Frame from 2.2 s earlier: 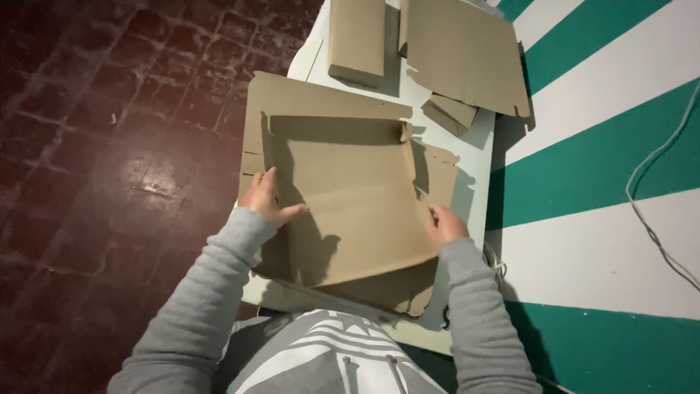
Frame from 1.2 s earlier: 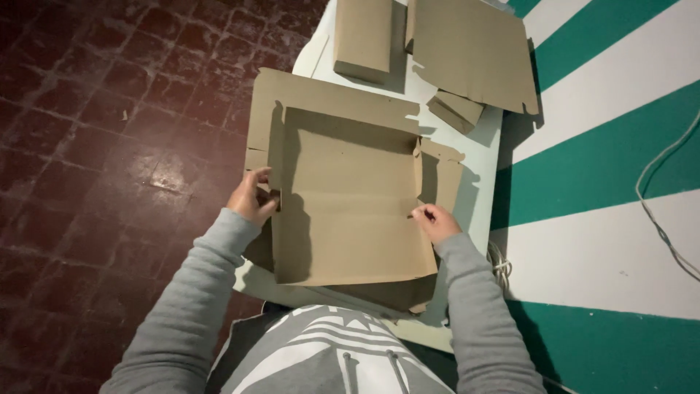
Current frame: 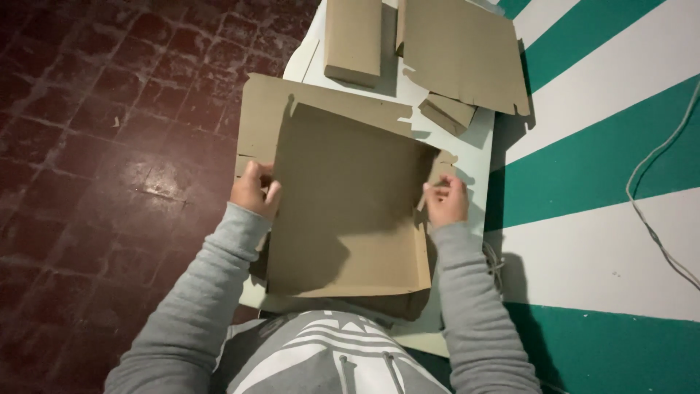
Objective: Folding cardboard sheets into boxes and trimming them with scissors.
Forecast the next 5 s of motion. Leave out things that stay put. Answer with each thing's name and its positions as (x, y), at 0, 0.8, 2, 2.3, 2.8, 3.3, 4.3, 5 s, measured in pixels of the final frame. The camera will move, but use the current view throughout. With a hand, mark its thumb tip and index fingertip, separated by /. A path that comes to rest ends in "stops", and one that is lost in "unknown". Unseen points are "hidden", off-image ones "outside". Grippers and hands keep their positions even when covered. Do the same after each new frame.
folded cardboard box: (350, 206) (365, 168) (359, 155) (368, 152) (355, 156) (355, 155) (376, 193) (363, 196)
left hand: (276, 181)/(269, 170) (309, 229)/(281, 177) (356, 228)/(350, 220) (366, 228)/(366, 223) (370, 232)/(371, 228) (370, 233)/(372, 229) (303, 197)/(303, 177) (301, 151)/(298, 143)
right hand: (428, 186)/(442, 177) (394, 247)/(389, 242) (384, 253)/(391, 248) (406, 240)/(415, 238) (386, 238)/(394, 233) (391, 239)/(398, 241) (450, 213)/(448, 209) (435, 210)/(433, 212)

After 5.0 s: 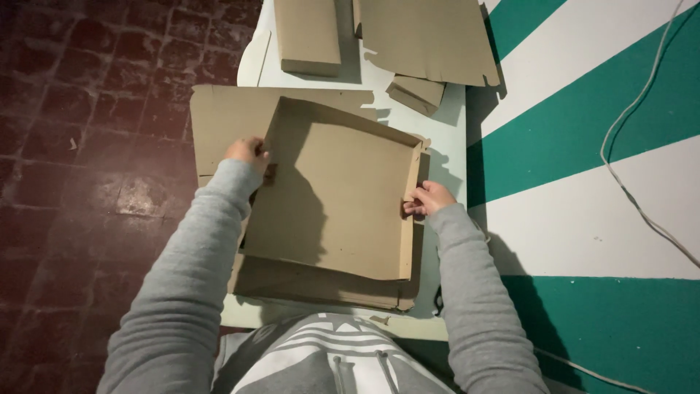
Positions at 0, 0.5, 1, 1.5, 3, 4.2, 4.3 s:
folded cardboard box: (337, 188) (341, 182) (345, 191) (340, 212) (339, 207) stops
left hand: (265, 152)/(262, 144) (263, 154)/(266, 137) (254, 148)/(264, 143) (247, 213)/(262, 184) (260, 235)/(268, 206) (271, 206)/(261, 190) (270, 201)/(261, 188)
right hand: (412, 190)/(411, 192) (418, 194)/(416, 197) (423, 194)/(423, 196) (416, 213)/(412, 195) (411, 258)/(414, 235) (410, 232)/(416, 219) (417, 223)/(415, 222)

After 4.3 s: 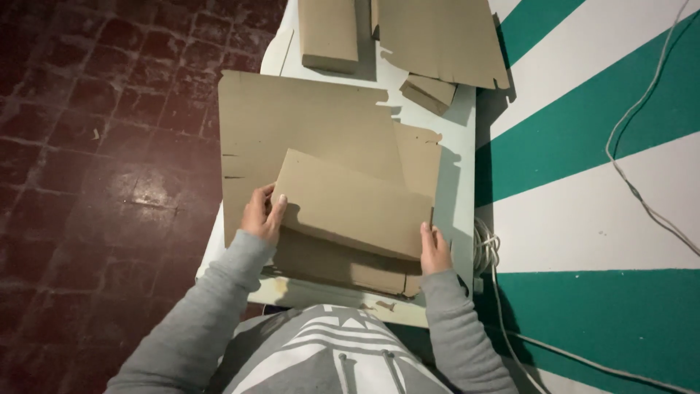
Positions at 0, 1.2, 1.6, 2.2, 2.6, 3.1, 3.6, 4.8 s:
folded cardboard box: (353, 202) (356, 207) (342, 217) (346, 218) (364, 206) (342, 173) (348, 36) (328, 3)
flat notched cardboard sheet: (311, 126) (311, 126) (311, 126) (311, 126) (311, 126) (311, 126) (311, 126) (334, 138)
left hand: (283, 198)/(274, 186) (268, 196)/(270, 190) (252, 198)/(266, 188) (276, 219)/(269, 191) (316, 221)/(293, 202) (247, 172)/(253, 159) (280, 216)/(278, 199) (278, 209)/(243, 179)
right hand: (426, 227)/(424, 226) (435, 237)/(439, 221) (400, 244)/(435, 210) (420, 243)/(427, 226) (435, 226)/(446, 213) (430, 212)/(420, 198) (376, 108)/(373, 109) (421, 193)/(429, 189)

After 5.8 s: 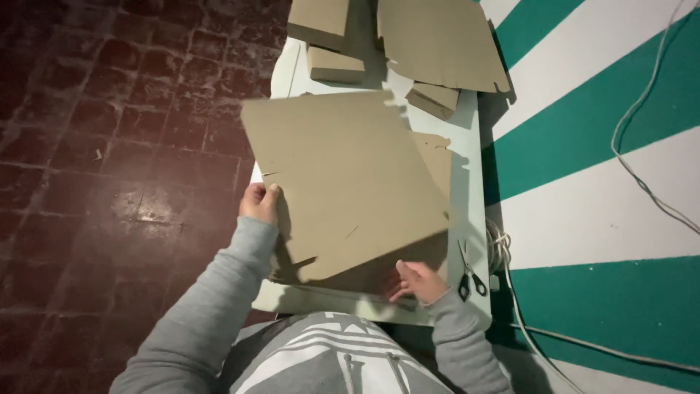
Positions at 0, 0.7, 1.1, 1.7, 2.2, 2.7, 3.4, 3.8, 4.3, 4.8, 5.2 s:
flat notched cardboard sheet: (348, 184) (386, 197) (384, 200) (380, 203) (376, 192) (376, 178) (385, 150) (385, 132) (386, 137) (378, 148) (391, 150)
left hand: (274, 186)/(273, 187) (298, 225)/(279, 201) (305, 228)/(285, 206) (300, 224)/(285, 211) (292, 217)/(272, 203) (282, 191)/(277, 170) (275, 160)/(278, 145) (267, 154)/(269, 148) (274, 183)/(275, 159) (268, 174)/(262, 168) (309, 264)/(322, 244)
right hand: (401, 264)/(392, 279) (455, 244)/(453, 245) (453, 242)/(453, 237) (451, 244)/(454, 240) (446, 236)/(448, 219) (447, 240)/(447, 217) (462, 207)/(467, 195) (465, 206)/(475, 190) (447, 216)/(447, 205) (429, 224)/(433, 219) (448, 228)/(442, 215)

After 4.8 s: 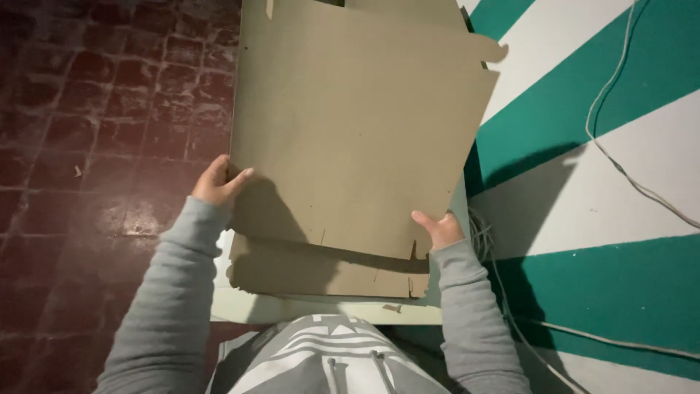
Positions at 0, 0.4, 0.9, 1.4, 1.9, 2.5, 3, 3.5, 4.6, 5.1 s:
flat notched cardboard sheet: (352, 137) (364, 137) (352, 143) (327, 132) (345, 133) (349, 130) (357, 130) (351, 127) (340, 128) (342, 130)
black-handled scissors: (451, 266) (451, 266) (451, 266) (451, 266) (451, 260) (451, 273) (455, 286) (373, 279) (358, 262) (355, 265)
left hand: (250, 170)/(245, 165) (295, 259)/(309, 239) (336, 239)/(341, 248) (327, 216)/(329, 235) (335, 226)/(343, 241) (338, 225)/(346, 240) stops
right hand: (417, 214)/(421, 209) (435, 217)/(429, 204) (450, 213)/(441, 208) (451, 275)/(463, 276) (450, 272)/(458, 265) (446, 287)/(462, 286) (454, 297)/(464, 291) (372, 302)/(366, 302) (363, 289)/(365, 291) (361, 289)/(363, 294)

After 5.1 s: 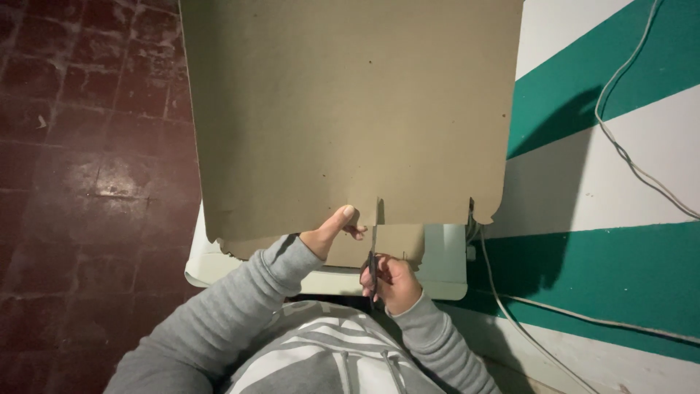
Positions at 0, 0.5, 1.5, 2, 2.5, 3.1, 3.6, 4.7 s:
flat notched cardboard sheet: (350, 109) (361, 112) (371, 115) (367, 116) (352, 117) (324, 140) stops
black-handled scissors: (373, 254) (377, 244) (382, 244) (380, 241) (371, 238) (344, 254) stops
left hand: (347, 209)/(355, 227) (350, 213)/(360, 229) (354, 217)/(363, 236) (355, 218)/(367, 237) (329, 211)/(339, 228) (322, 213)/(331, 226) (322, 211)/(325, 236) (320, 214)/(329, 241)
right hand: (367, 275)/(368, 279) (374, 275)/(363, 267) (379, 266)/(365, 253) (374, 271)/(365, 259) (363, 254)/(365, 267) (345, 267)/(337, 282) (342, 266)/(337, 279) (354, 264)/(338, 277)

